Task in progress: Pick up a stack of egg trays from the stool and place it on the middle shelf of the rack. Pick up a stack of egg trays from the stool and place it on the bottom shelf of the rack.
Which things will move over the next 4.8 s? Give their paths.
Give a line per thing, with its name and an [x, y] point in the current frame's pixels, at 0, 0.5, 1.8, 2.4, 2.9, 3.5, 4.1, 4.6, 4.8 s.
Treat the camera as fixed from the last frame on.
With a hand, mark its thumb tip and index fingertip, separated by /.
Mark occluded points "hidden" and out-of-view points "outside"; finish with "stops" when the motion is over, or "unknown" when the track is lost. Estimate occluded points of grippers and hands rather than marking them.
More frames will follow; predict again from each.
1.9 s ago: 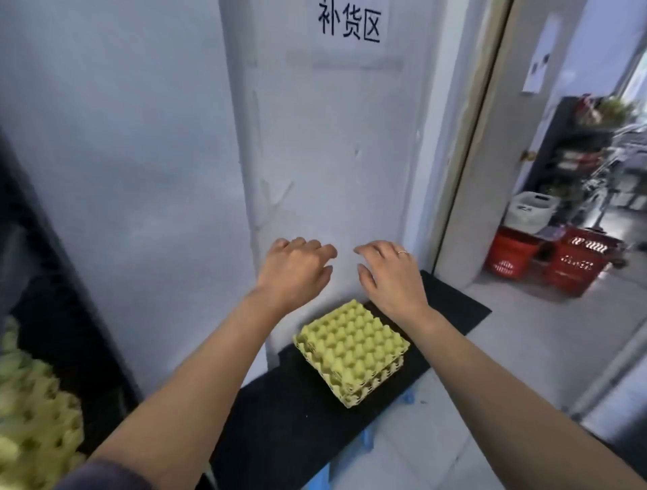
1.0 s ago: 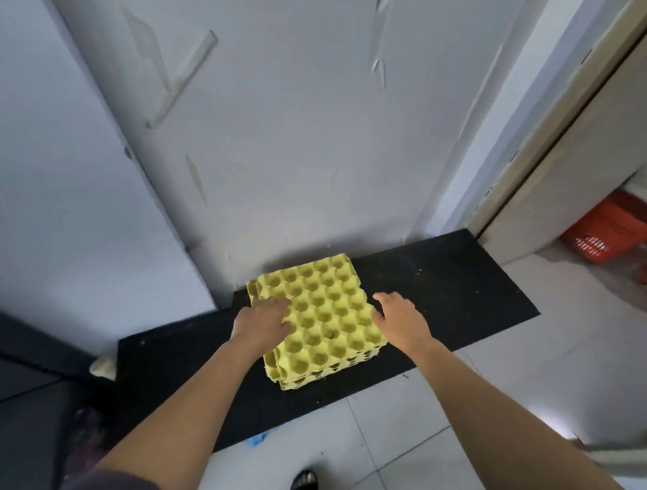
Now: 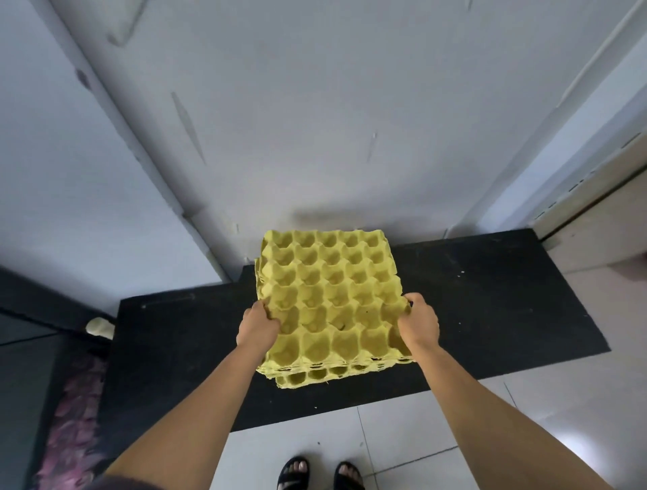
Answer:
stack of yellow egg trays: [332, 295] [337, 238] outside hidden hidden hidden hidden hidden hidden
left hand: [275, 322]/[267, 301] [245, 270]/[238, 238] unknown
right hand: [401, 306]/[403, 297] [436, 269]/[443, 252] unknown

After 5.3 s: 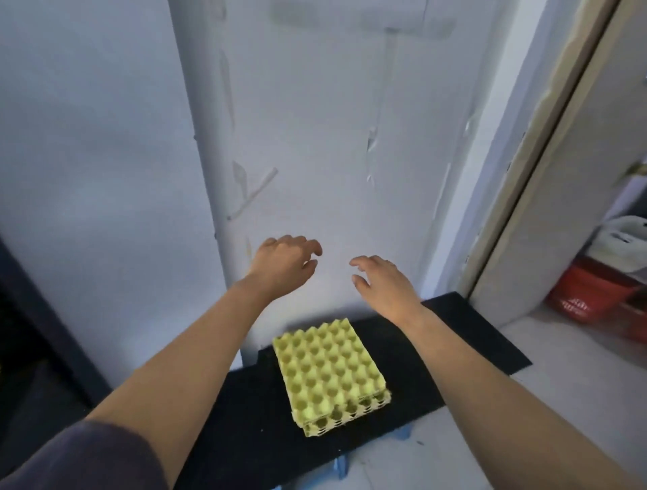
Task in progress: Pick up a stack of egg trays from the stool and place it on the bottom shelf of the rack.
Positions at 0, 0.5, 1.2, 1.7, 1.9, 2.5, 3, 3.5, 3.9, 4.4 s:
stack of yellow egg trays: [329, 370] [329, 370] [329, 360] [332, 346] [336, 350] [334, 333] [335, 273] [301, 276] [128, 383] hidden
left hand: [314, 252]/[319, 244] [325, 327]/[327, 321] [305, 388]/[291, 389] [304, 372]/[289, 373] [303, 377]/[294, 377] [297, 354]/[284, 354] [294, 290]/[271, 293] [234, 300]/[199, 303] outside unknown
right hand: [355, 272]/[352, 257] [378, 334]/[378, 322] [364, 369]/[366, 365] [366, 354]/[374, 352] [370, 361]/[377, 358] [366, 344]/[377, 338] [369, 294]/[374, 291] [331, 289]/[346, 251] [236, 349]/[251, 273] unknown

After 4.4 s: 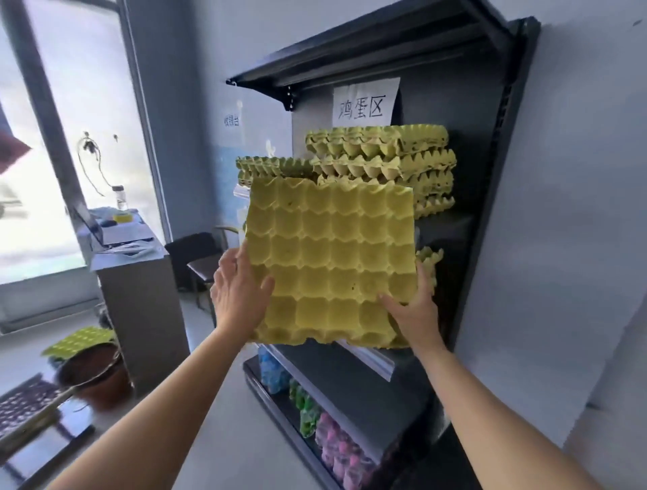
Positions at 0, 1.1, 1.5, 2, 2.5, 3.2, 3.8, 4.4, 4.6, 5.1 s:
stack of yellow egg trays: [330, 263] [287, 230] [287, 225] [230, 224] [195, 222] [162, 162] [218, 128] [200, 135] stops
left hand: [269, 273]/[243, 237] [291, 262]/[301, 246] [298, 254]/[311, 239] [239, 259]/[250, 243] [211, 251]/[222, 236] [194, 203]/[194, 186] [249, 149]/[255, 138] [255, 151]/[259, 138] [260, 147]/[264, 139] [317, 174]/[328, 172]
right hand: [377, 294]/[412, 259] [333, 249]/[341, 233] [335, 244]/[345, 231] [281, 243]/[288, 230] [255, 241]/[263, 229] [219, 182]/[226, 167] [272, 139]/[281, 135] [274, 148]/[283, 139] [272, 147]/[278, 140] [342, 179]/[350, 175]

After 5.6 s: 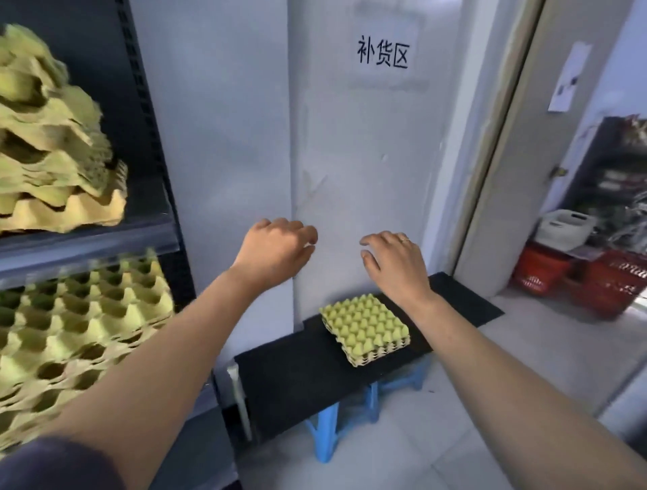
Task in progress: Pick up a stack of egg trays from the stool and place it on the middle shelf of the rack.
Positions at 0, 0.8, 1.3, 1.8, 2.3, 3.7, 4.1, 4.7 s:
stack of yellow egg trays: [365, 323] [365, 323] [365, 323] [362, 320] [368, 265] [108, 181] outside hidden
left hand: [311, 240]/[307, 241] [362, 269]/[362, 268] [354, 324]/[341, 316] [346, 327]/[337, 329] [358, 269]/[339, 271] [186, 222]/[88, 191] unknown
right hand: [366, 249]/[363, 241] [402, 273]/[400, 269] [396, 314]/[399, 313] [390, 315]/[394, 319] [400, 262]/[405, 267] [287, 198]/[285, 162] outside/[21, 216] unknown

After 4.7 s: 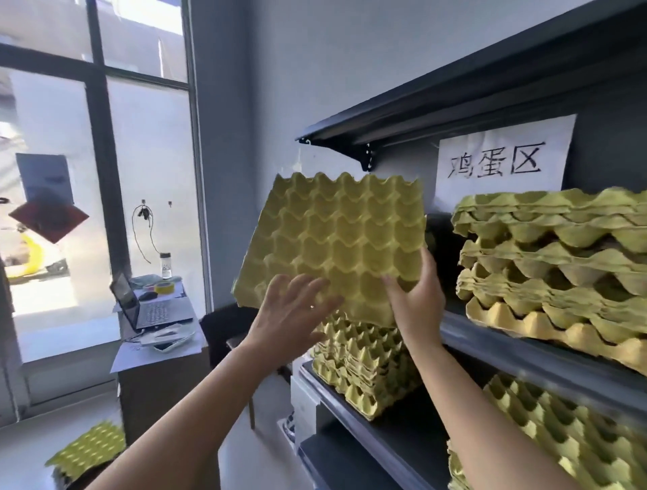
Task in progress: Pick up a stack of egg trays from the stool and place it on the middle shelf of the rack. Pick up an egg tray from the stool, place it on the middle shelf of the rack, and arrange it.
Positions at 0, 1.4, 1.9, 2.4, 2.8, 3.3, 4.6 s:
stack of yellow egg trays: [336, 245] [373, 215] stops
left hand: [319, 348]/[335, 301] [364, 201]/[371, 191] [588, 193]/[595, 180] outside unknown
right hand: [378, 267]/[418, 242] [383, 191]/[394, 185] [646, 190]/outside unknown

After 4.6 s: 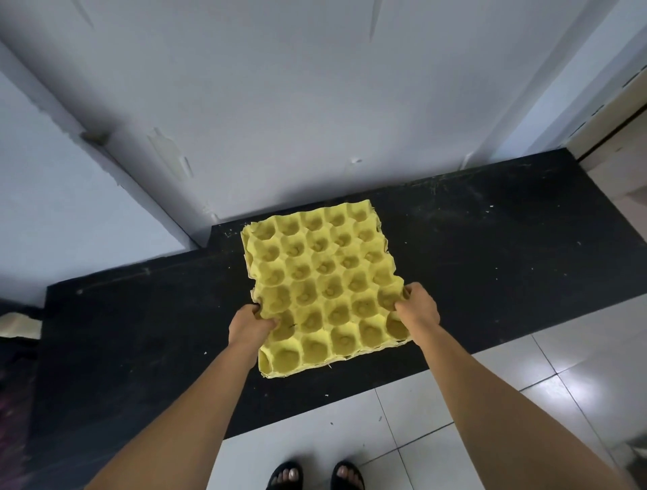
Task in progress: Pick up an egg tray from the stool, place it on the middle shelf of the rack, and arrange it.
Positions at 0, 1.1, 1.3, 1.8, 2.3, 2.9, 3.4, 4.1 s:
stack of yellow egg trays: [323, 288] [367, 126] outside hidden hidden hidden hidden hidden
left hand: [278, 321]/[262, 309] [232, 109]/[179, 90] unknown
right hand: [400, 303]/[403, 290] [573, 175]/[566, 155] outside unknown

